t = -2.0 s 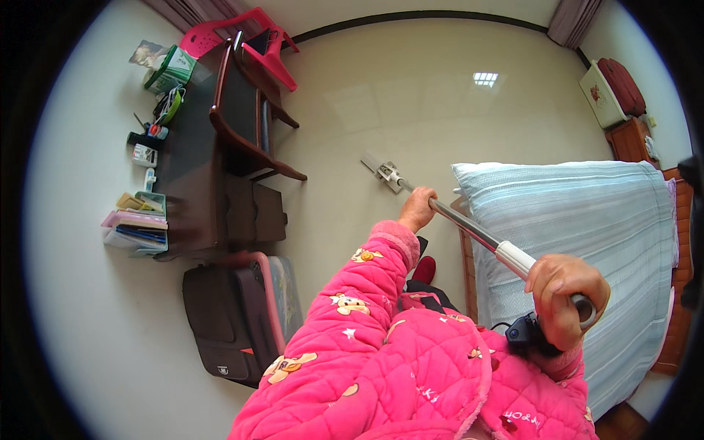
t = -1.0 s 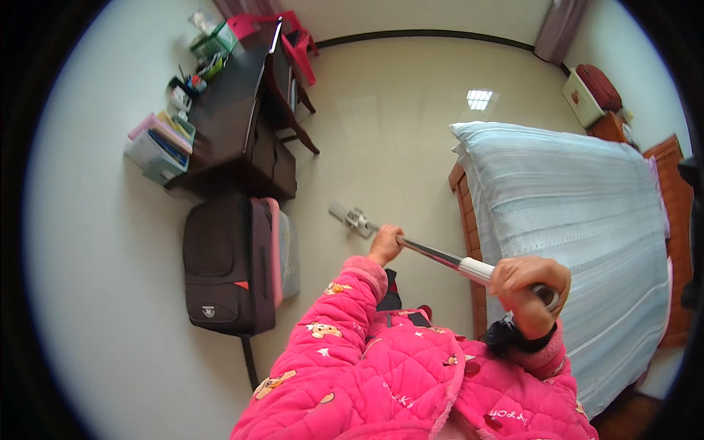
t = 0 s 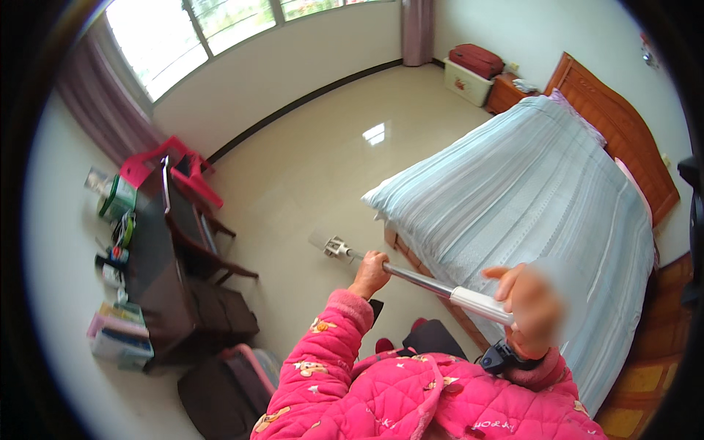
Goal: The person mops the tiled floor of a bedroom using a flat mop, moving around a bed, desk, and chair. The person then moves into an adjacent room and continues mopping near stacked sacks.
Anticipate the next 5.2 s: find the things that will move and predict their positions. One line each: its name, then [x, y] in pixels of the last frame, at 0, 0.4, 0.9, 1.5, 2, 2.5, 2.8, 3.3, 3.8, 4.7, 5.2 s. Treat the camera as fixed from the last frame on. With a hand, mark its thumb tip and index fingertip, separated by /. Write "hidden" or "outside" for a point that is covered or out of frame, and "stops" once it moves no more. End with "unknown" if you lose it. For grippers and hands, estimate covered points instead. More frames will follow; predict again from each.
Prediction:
flat mop with metal pole and white grip: [420, 280] [438, 208] [454, 155] [434, 112] [413, 90] [405, 92] [423, 117] [443, 143] [452, 143] [396, 115] [401, 146]
left hand: [387, 267]/[387, 262] [404, 215]/[405, 209] [429, 175]/[429, 173] [432, 136]/[434, 133] [413, 111]/[415, 109] [397, 123]/[397, 117] [410, 148]/[408, 143] [416, 172]/[414, 170] [441, 169]/[442, 167] [390, 146]/[389, 146] [389, 174]/[384, 174]
right hand: [510, 321]/[519, 318] [532, 229]/[524, 216] [514, 134]/[517, 134] [443, 89]/[442, 84] [415, 64]/[412, 58] [425, 57]/[421, 55] [460, 82]/[455, 77] [509, 105]/[509, 103] [500, 108]/[497, 106] [423, 62]/[416, 58] [442, 90]/[435, 84]

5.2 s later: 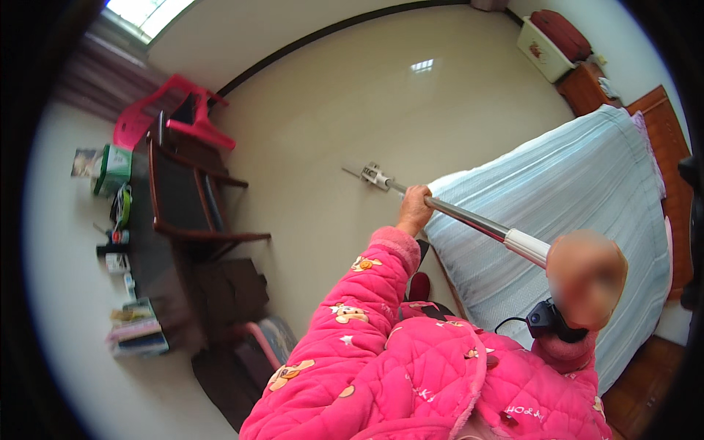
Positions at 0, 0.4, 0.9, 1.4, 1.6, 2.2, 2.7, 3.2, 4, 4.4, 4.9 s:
flat mop with metal pole and white grip: [464, 217] [456, 290] [414, 381] outside outside [379, 432] outside outside outside outside outside
left hand: [435, 200]/[428, 198] [430, 252]/[423, 247] [403, 321]/[396, 319] [388, 381]/[380, 381] [395, 395]/[390, 396] [360, 379]/[360, 378] [323, 388]/[319, 391] [361, 426]/[357, 426] outside outside outside
right hand: [580, 269]/[580, 269] [551, 382]/[547, 388] outside outside outside outside outside outside outside outside outside

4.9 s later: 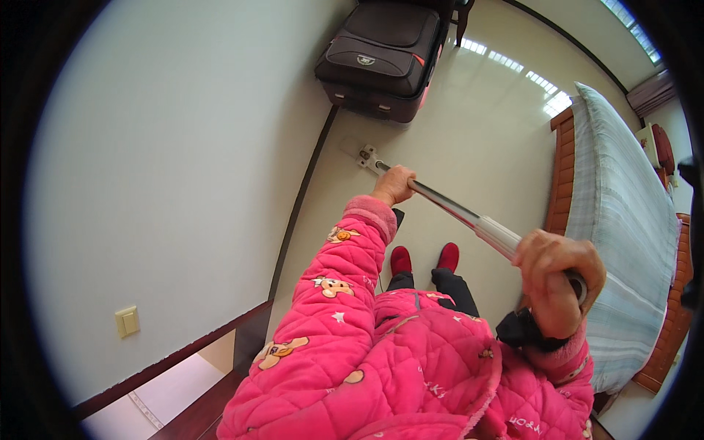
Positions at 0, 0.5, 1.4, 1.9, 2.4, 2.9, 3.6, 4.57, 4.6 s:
flat mop with metal pole and white grip: [442, 201] [379, 295] [354, 363] [338, 400] [375, 435] outside outside outside outside
left hand: [411, 185]/[411, 183] [371, 249]/[364, 249] [353, 300]/[348, 296] [339, 336]/[337, 335] [361, 379]/[359, 374] [392, 418]/[387, 410] [449, 422]/[450, 416] [408, 424]/[408, 421] [406, 425]/[406, 421]
right hand: [546, 267]/[548, 269] [432, 416]/[410, 428] outside outside outside outside outside outside outside

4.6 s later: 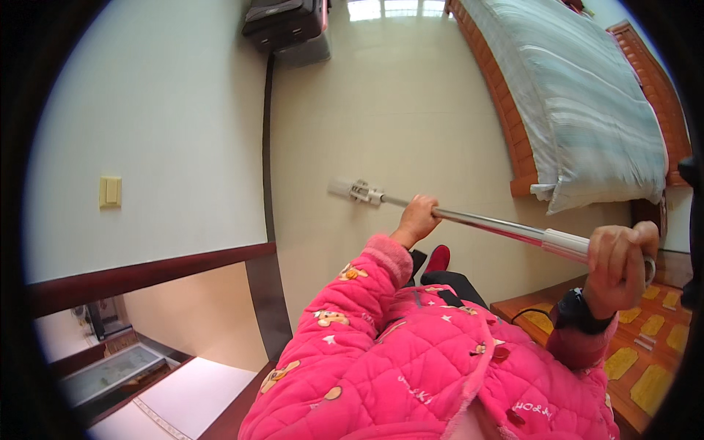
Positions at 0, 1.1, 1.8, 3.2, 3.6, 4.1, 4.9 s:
flat mop with metal pole and white grip: [486, 223] [599, 260] [584, 261] [562, 381] [557, 366] [509, 390] [369, 313]
left hand: [439, 215]/[435, 208] [548, 227]/[550, 220] [541, 235]/[545, 229] [543, 348]/[547, 342] [536, 346]/[539, 335] [490, 338]/[495, 331] [386, 270]/[387, 264]
right hand: [633, 246]/[633, 241] [656, 326]/[659, 325] [641, 322]/[645, 320] outside outside outside outside

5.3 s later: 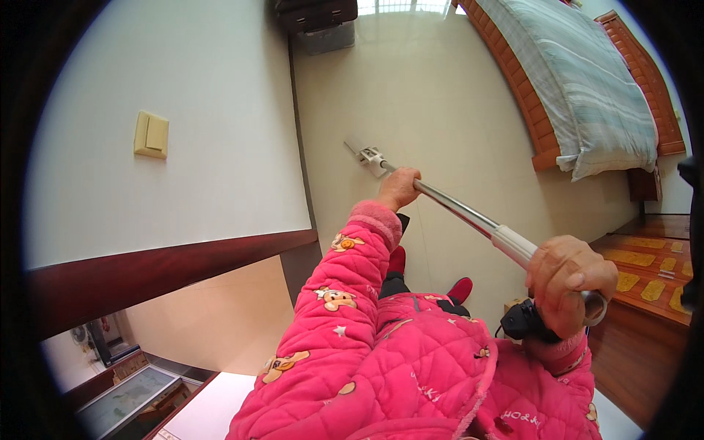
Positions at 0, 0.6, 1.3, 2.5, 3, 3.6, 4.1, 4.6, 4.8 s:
flat mop with metal pole and white grip: [454, 206] [453, 271] [500, 363] [478, 437] [495, 410] [516, 343] [598, 338] [596, 356] [589, 357]
left hand: [420, 186]/[416, 182] [411, 238]/[410, 231] [444, 316]/[439, 305] [473, 397]/[476, 393] [479, 357]/[482, 351] [502, 330]/[505, 323] [562, 349]/[563, 348] [569, 355]/[570, 355] [570, 349]/[570, 350]
right hand: [563, 296]/[576, 284] [544, 378]/[543, 382] outside outside outside outside outside [504, 438]/outside [504, 430]/outside

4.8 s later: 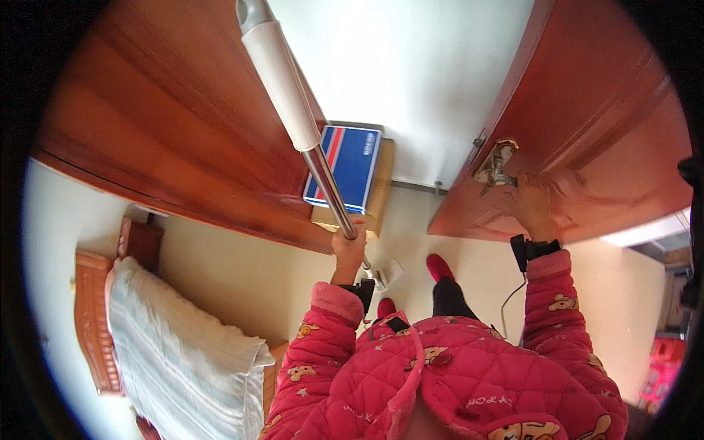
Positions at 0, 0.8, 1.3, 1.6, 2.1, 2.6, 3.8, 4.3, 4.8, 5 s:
flat mop with metal pole and white grip: [327, 187] [491, 221] [538, 325] [547, 338] [540, 379] [566, 385] [616, 270] [577, 240] [457, 192] [401, 178]
red-brown wooden door with metal handle: [588, 126] [632, 315] [611, 372] [631, 319] [601, 350] stops
left hand: [365, 226]/[363, 222] [467, 268]/[468, 265] [514, 327]/[515, 326] [522, 332]/[521, 329] [523, 347]/[521, 344] [531, 335]/[534, 335] [578, 263]/[578, 260] [541, 244]/[542, 238] [444, 211]/[448, 202] [408, 202]/[413, 194]
right hand: [511, 194]/[519, 178] [563, 394]/[566, 384] [562, 412]/[568, 408] [560, 424]/[563, 421] outside/[588, 435] outside [668, 274]/[675, 265] [642, 213]/[649, 205] [447, 117]/[449, 103] [342, 105]/[341, 95]

